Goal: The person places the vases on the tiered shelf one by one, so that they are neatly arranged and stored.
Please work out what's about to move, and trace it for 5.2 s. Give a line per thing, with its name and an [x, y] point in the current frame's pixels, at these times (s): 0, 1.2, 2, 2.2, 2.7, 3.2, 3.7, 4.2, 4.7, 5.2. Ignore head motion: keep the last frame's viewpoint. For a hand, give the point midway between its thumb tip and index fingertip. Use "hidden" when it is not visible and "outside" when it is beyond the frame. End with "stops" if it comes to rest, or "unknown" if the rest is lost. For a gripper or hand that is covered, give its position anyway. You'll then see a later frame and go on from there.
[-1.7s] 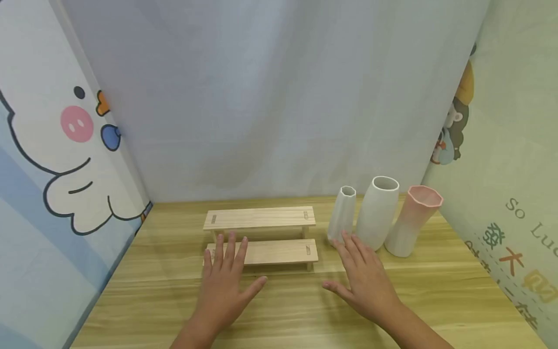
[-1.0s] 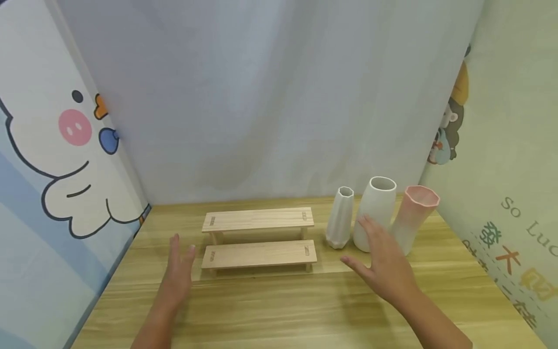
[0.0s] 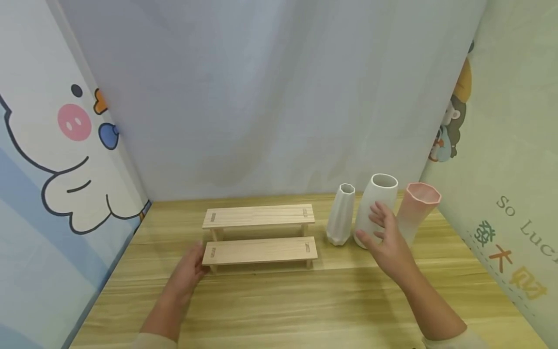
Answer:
small white faceted vase: [342, 214] [342, 214] [340, 209] [339, 208] [337, 212] [336, 212] [337, 209] [342, 197] [323, 185] [290, 185]
right hand: [359, 213] [340, 196] [336, 196] [335, 197] [333, 202] [331, 203] [332, 200] [335, 187] [317, 173] [284, 171]

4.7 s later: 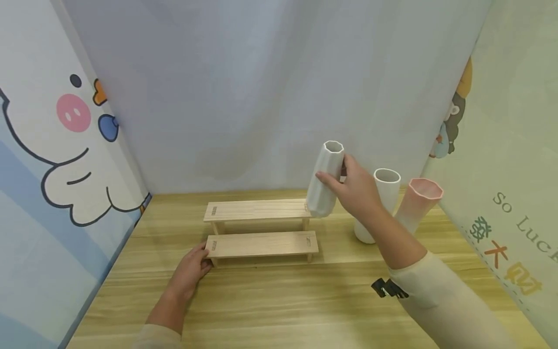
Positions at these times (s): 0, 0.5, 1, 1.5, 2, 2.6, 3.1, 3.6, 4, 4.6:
small white faceted vase: [325, 179] [292, 179] [267, 186] [245, 196] [228, 205] [222, 211] [220, 215] stops
right hand: [319, 167] [286, 165] [261, 171] [239, 183] [222, 192] [218, 199] stops

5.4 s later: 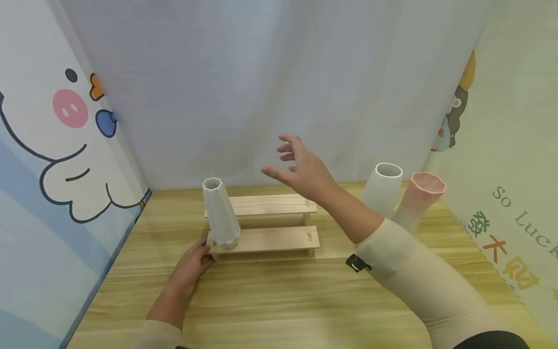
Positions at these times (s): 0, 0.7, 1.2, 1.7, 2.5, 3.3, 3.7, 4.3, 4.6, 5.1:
pink and white flared vase: [415, 204] [415, 204] [415, 204] [415, 204] [415, 204] [421, 206] [419, 204] [420, 205] [422, 205] [436, 200]
right hand: [267, 154] [332, 141] [374, 144] [410, 153] [422, 187] [406, 198] [404, 199] [402, 200] [404, 200] [417, 195]

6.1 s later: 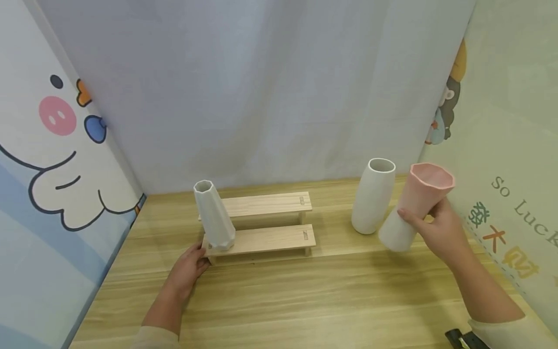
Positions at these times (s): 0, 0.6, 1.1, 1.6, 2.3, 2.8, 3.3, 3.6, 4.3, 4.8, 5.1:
pink and white flared vase: [414, 207] [385, 214] [357, 213] [332, 209] [309, 205] [299, 206] [294, 206] stops
right hand: [397, 197] [370, 204] [345, 205] [321, 202] [299, 198] [290, 199] [286, 200] stops

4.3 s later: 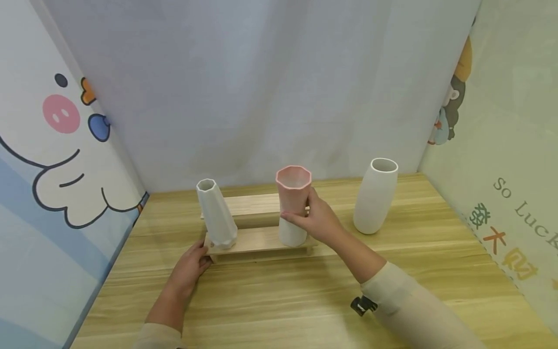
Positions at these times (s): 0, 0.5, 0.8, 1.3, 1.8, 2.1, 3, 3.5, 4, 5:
right hand: [285, 199] [285, 199] [285, 199] [285, 199] [304, 196] [322, 202] [381, 198] [384, 195] [374, 190] [369, 191]

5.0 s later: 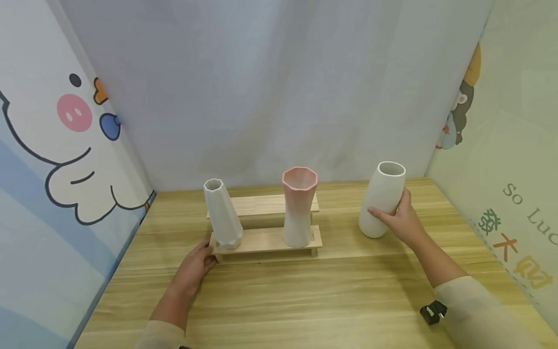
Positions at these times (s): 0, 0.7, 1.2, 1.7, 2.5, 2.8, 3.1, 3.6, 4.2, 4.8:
large white rounded vase: [382, 200] [379, 192] [369, 175] [350, 160] [315, 152] [312, 151] [309, 152] [303, 153] stops
right hand: [375, 194] [371, 188] [362, 172] [344, 157] [312, 151] [309, 150] [305, 151] [300, 152] stops

